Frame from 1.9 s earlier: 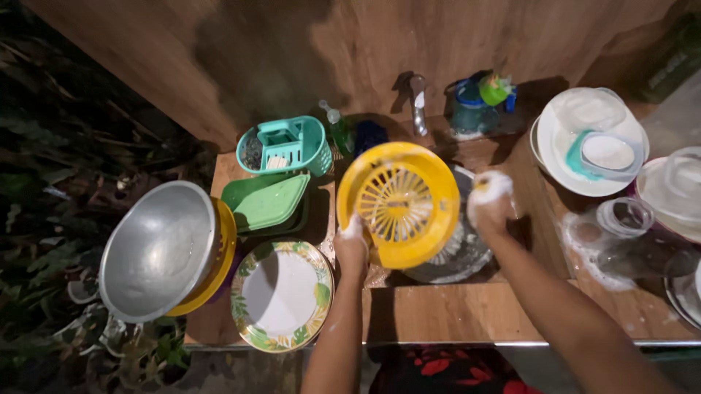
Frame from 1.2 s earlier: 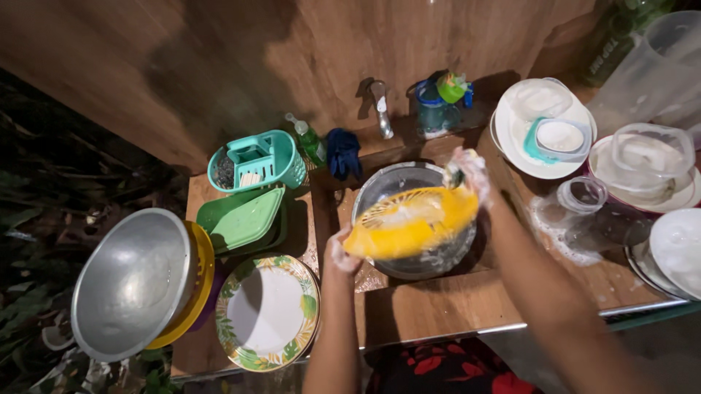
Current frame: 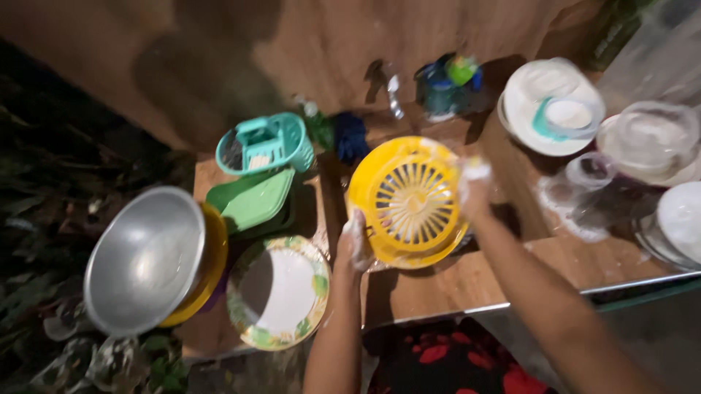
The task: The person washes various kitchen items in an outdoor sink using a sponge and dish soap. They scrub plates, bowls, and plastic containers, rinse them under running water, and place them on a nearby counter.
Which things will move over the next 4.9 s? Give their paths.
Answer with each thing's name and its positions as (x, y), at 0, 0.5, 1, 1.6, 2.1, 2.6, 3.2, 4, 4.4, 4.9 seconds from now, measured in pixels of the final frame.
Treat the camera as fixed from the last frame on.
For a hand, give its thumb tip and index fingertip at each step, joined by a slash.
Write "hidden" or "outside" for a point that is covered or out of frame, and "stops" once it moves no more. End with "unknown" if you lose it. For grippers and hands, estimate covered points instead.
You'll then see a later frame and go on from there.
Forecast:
yellow slotted plastic plate holder: (411, 202) (424, 222) (421, 259) (522, 222) outside outside hidden hidden hidden hidden
yellow and green sponge: (473, 171) (466, 178) (472, 212) (657, 225) outside outside (446, 224) (329, 244) (365, 225) (391, 194)
white plate with leaf-patterned rim: (278, 292) (278, 292) (278, 292) (278, 292) (278, 292) (278, 292) (278, 292) (290, 291) (324, 281) (386, 229)
left hand: (353, 206)/(378, 205) (297, 294)/(280, 301) (362, 281)/(366, 280) (456, 216)/(454, 209) (637, 197)/(632, 186) (605, 212)/(605, 207) (390, 233)/(387, 230) (267, 318)/(254, 329) (307, 311)/(309, 315) (366, 252)/(351, 237)
right hand: (465, 166)/(469, 159) (451, 170)/(454, 162) (445, 213)/(448, 201) (636, 226)/(640, 211) outside outside (429, 232)/(434, 216) (322, 263)/(327, 237) (354, 239)/(358, 225) (388, 206)/(384, 192)

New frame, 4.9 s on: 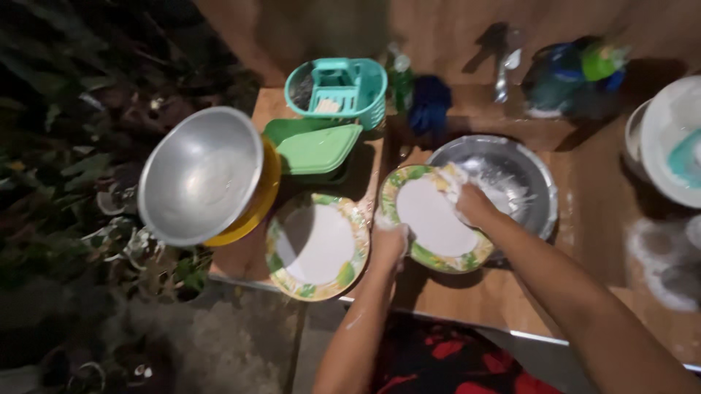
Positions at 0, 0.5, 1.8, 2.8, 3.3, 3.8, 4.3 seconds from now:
yellow and green sponge: (450, 182) (447, 206) (437, 159) (473, 199) (477, 207) (547, 139) (465, 175)
white plate with leaf-patterned rim: (436, 218) (397, 195) (470, 204) (444, 194) (441, 181) (473, 178) (469, 192)
left hand: (406, 234)/(394, 213) (378, 209)/(361, 181) (436, 200)/(432, 192) (396, 183)/(404, 190) (385, 175)/(399, 183) (411, 190)/(424, 189) (435, 215)/(440, 208)
right hand: (443, 193)/(443, 177) (453, 231)/(454, 233) (431, 161)/(432, 154) (469, 213)/(475, 199) (466, 220)/(473, 205) (549, 125)/(545, 118) (461, 170)/(464, 147)

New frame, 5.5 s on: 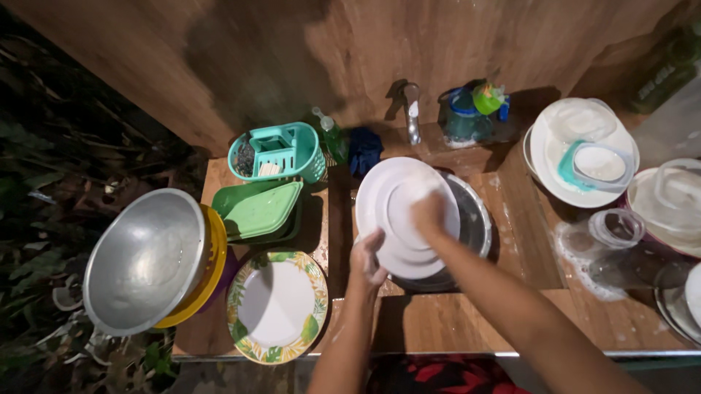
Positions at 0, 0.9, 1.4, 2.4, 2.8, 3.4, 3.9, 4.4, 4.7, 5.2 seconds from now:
yellow and green sponge: (422, 190) (472, 170) (388, 237) (391, 203) (402, 191) (387, 234) (384, 246) (497, 244) (542, 261) outside
white plate with leaf-patterned rim: (407, 218) (420, 224) (420, 225) (437, 236) (441, 248) (424, 231) (420, 240) (426, 244) (455, 247) outside
left hand: (374, 231)/(387, 228) (372, 238)/(385, 232) (360, 224)/(378, 220) (403, 233)/(408, 232) (407, 241)/(409, 240) (365, 230)/(383, 237) (357, 240)/(376, 242) (369, 249)/(376, 251) (416, 250)/(408, 247) (604, 245)/(601, 238)
right hand: (401, 182)/(404, 176) (482, 159)/(475, 159) (383, 251)/(383, 238) (386, 216)/(390, 196) (394, 192)/(397, 190) (380, 248)/(382, 239) (377, 268)/(378, 256) (486, 241)/(498, 234) (518, 252)/(531, 243) outside

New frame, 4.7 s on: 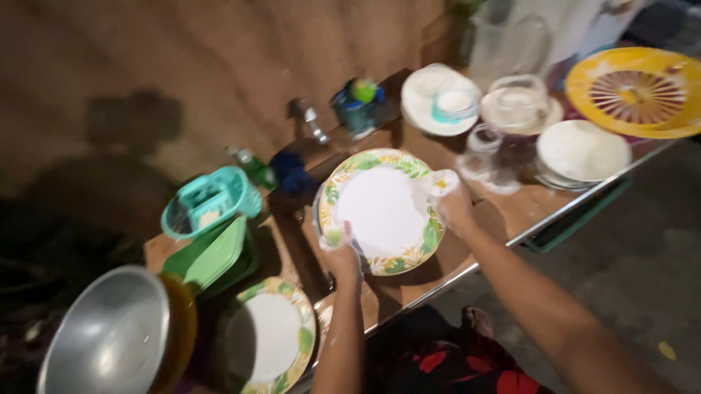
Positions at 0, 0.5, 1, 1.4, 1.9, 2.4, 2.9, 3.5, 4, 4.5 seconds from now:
yellow and green sponge: (440, 185) (671, 129) outside (695, 127) (433, 136) (315, 98) (321, 89) (322, 95) (363, 207) (371, 208)
white plate with leaf-patterned rim: (382, 211) (556, 129) (643, 114) (605, 98) (605, 98) hidden hidden hidden hidden hidden
metal faucet handle: (308, 112) (308, 112) (308, 112) (308, 112) (306, 106) (304, 100) (308, 96) (308, 100) (303, 103) (303, 103)
left hand: (346, 222)/(340, 224) (470, 152)/(468, 148) (515, 153)/(514, 153) (491, 159)/(492, 160) (387, 170)/(391, 169) (325, 151)/(331, 151) (345, 154)/(350, 158) (350, 158)/(354, 157) (273, 167)/(253, 166) (268, 159)/(244, 160)
right hand: (421, 186)/(428, 176) (687, 125)/(654, 121) outside (686, 130)/(698, 124) (419, 147)/(418, 135) (297, 97)/(303, 109) (304, 89)/(309, 99) (305, 96)/(311, 104) (358, 223)/(356, 213) (369, 225)/(370, 222)

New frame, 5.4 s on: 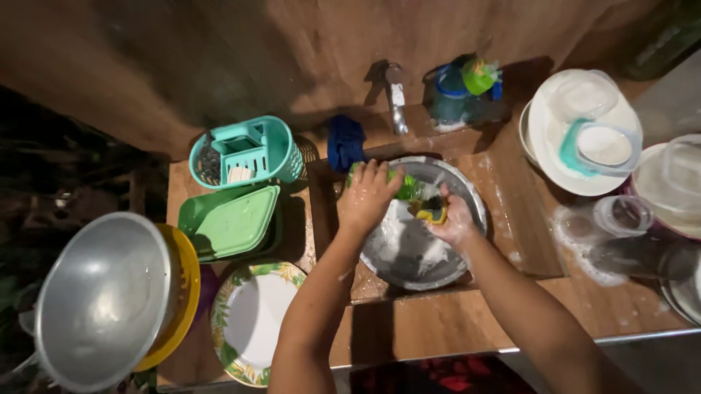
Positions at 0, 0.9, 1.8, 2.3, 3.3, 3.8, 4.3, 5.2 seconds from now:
yellow and green sponge: (432, 209) (422, 208) (422, 209) (414, 216) (412, 198) (416, 200) (403, 234) (410, 220)
green dish soap pump bottle: (386, 182) (375, 195) (386, 221) (389, 232) (272, 140) (265, 135) (269, 155) (269, 155)
left hand: (385, 186)/(397, 167) (379, 197)/(380, 178) (383, 238)/(376, 215) (396, 246)/(379, 224) (290, 152)/(260, 136) (265, 142)/(251, 135) (314, 194)/(306, 186) (263, 337)/(231, 356)
right hand: (442, 187)/(428, 188) (440, 180)/(413, 182) (433, 177)/(409, 184) (405, 197)/(396, 188) (427, 170)/(400, 184) (403, 192)/(405, 210) (391, 249)/(407, 246) (400, 218)/(409, 227)

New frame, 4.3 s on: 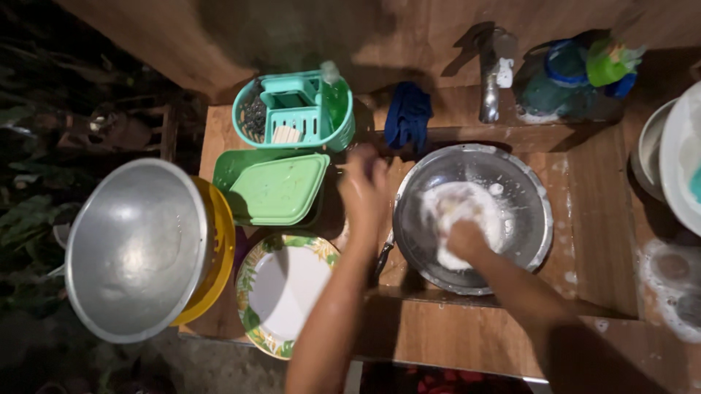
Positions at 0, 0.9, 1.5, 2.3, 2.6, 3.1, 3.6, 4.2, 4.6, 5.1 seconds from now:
yellow and green sponge: (451, 218) (465, 206) (449, 223) (427, 210) (473, 157) (444, 190) (452, 182) (528, 168) (494, 165) (437, 190)
white plate with leaf-patterned rim: (290, 293) (290, 293) (314, 306) (466, 256) (477, 241) (463, 233) (479, 234) (447, 203) (450, 211) (470, 227)
left hand: (380, 165)/(371, 154) (295, 298)/(262, 310) (306, 343)/(286, 326) (434, 263)/(426, 230) (443, 253)/(434, 224) (419, 220)/(422, 227) (409, 212)/(428, 230) (373, 217)/(394, 231) (392, 216)/(400, 209) (439, 249)/(442, 217)
right hand: (435, 231)/(452, 232) (455, 202)/(460, 213) (447, 248)/(449, 240) (414, 213)/(411, 198) (459, 150)/(457, 153) (435, 183)/(442, 175) (439, 190)/(447, 188) (530, 149)/(514, 167) (482, 167)/(479, 176) (424, 194)/(437, 189)

